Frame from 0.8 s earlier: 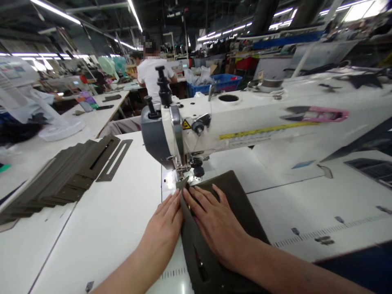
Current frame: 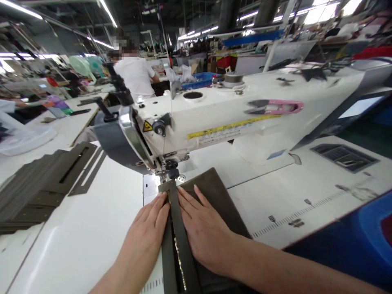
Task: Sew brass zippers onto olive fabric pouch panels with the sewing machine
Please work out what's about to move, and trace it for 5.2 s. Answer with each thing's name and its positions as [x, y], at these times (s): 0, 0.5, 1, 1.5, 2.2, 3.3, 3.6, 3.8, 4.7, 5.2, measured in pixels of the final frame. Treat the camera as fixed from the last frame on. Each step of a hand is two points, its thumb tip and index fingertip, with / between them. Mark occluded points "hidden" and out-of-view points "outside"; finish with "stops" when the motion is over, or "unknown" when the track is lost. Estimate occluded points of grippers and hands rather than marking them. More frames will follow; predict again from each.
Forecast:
olive fabric pouch panel with brass zipper: [197, 231] [194, 218] [191, 207] [192, 211] [191, 209] [193, 201] [192, 194] [190, 190] [185, 186] [184, 187]
left hand: [161, 221]/[171, 206] [161, 210]/[170, 200] [161, 204]/[170, 193] [161, 202]/[169, 192] [162, 196]/[169, 188] [163, 218]/[170, 209] [162, 208]/[169, 201] [161, 202]/[170, 194] [155, 199]/[162, 193] [166, 220]/[170, 222]
right hand: [179, 224]/[170, 201] [183, 215]/[165, 200] [182, 209]/[164, 193] [183, 210]/[165, 195] [175, 203]/[164, 188] [175, 267]/[169, 251] [174, 249]/[168, 239] [172, 236]/[170, 236] [175, 193]/[167, 194] [172, 182]/[172, 186]

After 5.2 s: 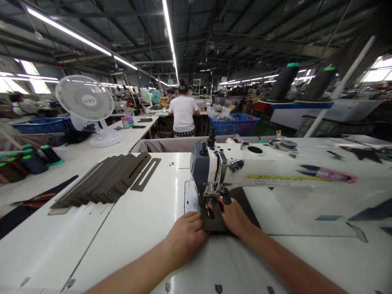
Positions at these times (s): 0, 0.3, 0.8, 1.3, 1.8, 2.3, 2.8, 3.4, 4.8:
olive fabric pouch panel with brass zipper: [227, 212] [227, 213] [227, 211] [228, 209] [230, 211] [232, 209] [228, 202] [228, 203] [222, 200]
left hand: [211, 235]/[212, 240] [207, 228]/[213, 233] [208, 229]/[211, 231] [211, 235]/[213, 237] [202, 234]/[211, 226] [209, 227]/[213, 222] [205, 212]/[210, 208] [203, 214]/[207, 214] [205, 206]/[204, 209]
right hand: [213, 204]/[212, 208] [214, 203]/[215, 208] [219, 199]/[216, 201] [220, 194]/[218, 197] [219, 246]/[207, 234] [218, 240]/[208, 230] [216, 224]/[206, 214] [215, 216]/[208, 206] [214, 205]/[208, 204]

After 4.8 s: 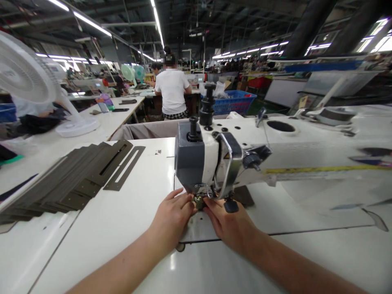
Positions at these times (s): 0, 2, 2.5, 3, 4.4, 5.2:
olive fabric pouch panel with brass zipper: [219, 198] [235, 227] [241, 222] [244, 235] [242, 230] [241, 227]
left hand: [198, 207]/[197, 211] [256, 293]/[278, 279] [249, 262]/[290, 260] [218, 237]/[224, 229] [194, 215]/[199, 211] [197, 210]/[198, 209]

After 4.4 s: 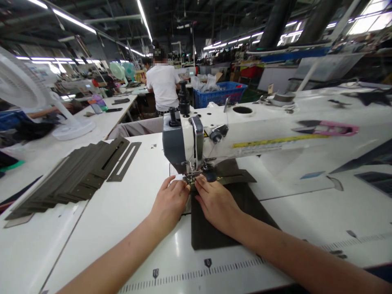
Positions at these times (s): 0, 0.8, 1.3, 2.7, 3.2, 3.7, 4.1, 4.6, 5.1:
olive fabric pouch panel with brass zipper: [225, 200] [224, 198] [224, 197] [210, 226] [221, 193] [220, 225] [223, 223] [223, 224] [215, 227]
left hand: [186, 193]/[191, 190] [189, 189]/[190, 189] [188, 188]/[188, 188] [190, 191]/[192, 193] [185, 184]/[185, 185] [183, 241]/[194, 241] [188, 206]/[193, 204] [188, 199]/[191, 200] [189, 200]/[195, 195]
right hand: [198, 194]/[193, 183] [198, 191]/[194, 185] [198, 188]/[193, 183] [285, 199]/[268, 203] [186, 218]/[197, 205] [213, 185]/[210, 173] [228, 166]/[224, 172] [218, 177]/[217, 178] [198, 202]/[193, 187]

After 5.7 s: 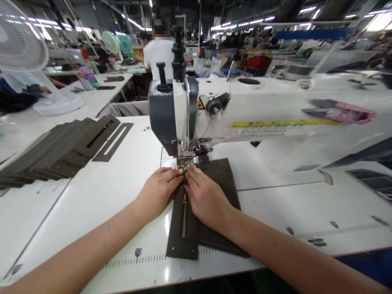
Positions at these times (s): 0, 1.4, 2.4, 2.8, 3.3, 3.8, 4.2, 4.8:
olive fabric pouch panel with brass zipper: [205, 211] [210, 199] [205, 177] [202, 173] [202, 175] [205, 174] [204, 174] [203, 168]
left hand: [179, 183]/[185, 179] [177, 209]/[187, 202] [178, 183]/[186, 178] [174, 187]/[185, 175] [170, 188]/[182, 175] [171, 189]/[185, 177] [176, 192]/[186, 185] [172, 184]/[183, 175]
right hand: [186, 186]/[183, 172] [195, 232]/[182, 221] [191, 194]/[181, 191] [190, 183]/[187, 178] [185, 169]/[190, 168] [190, 158]/[192, 163] [192, 195]/[184, 184] [183, 194]/[182, 172]

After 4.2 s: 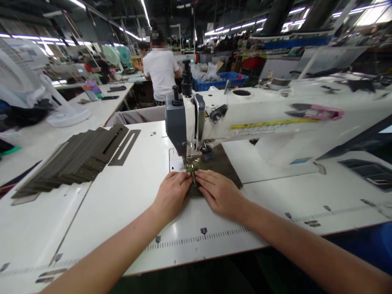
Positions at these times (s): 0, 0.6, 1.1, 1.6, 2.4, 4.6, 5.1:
olive fabric pouch panel with brass zipper: [211, 170] [209, 165] [209, 162] [209, 162] [206, 160] [223, 179] [222, 184]
left hand: [187, 187]/[195, 181] [183, 180]/[192, 172] [187, 173]/[186, 177] [186, 171]/[188, 173] [185, 172]/[188, 173] [180, 168]/[186, 179] [221, 212]/[229, 195]
right hand: [202, 188]/[194, 180] [194, 188]/[192, 170] [195, 173]/[195, 175] [198, 173]/[191, 170] [196, 170]/[190, 167] unknown

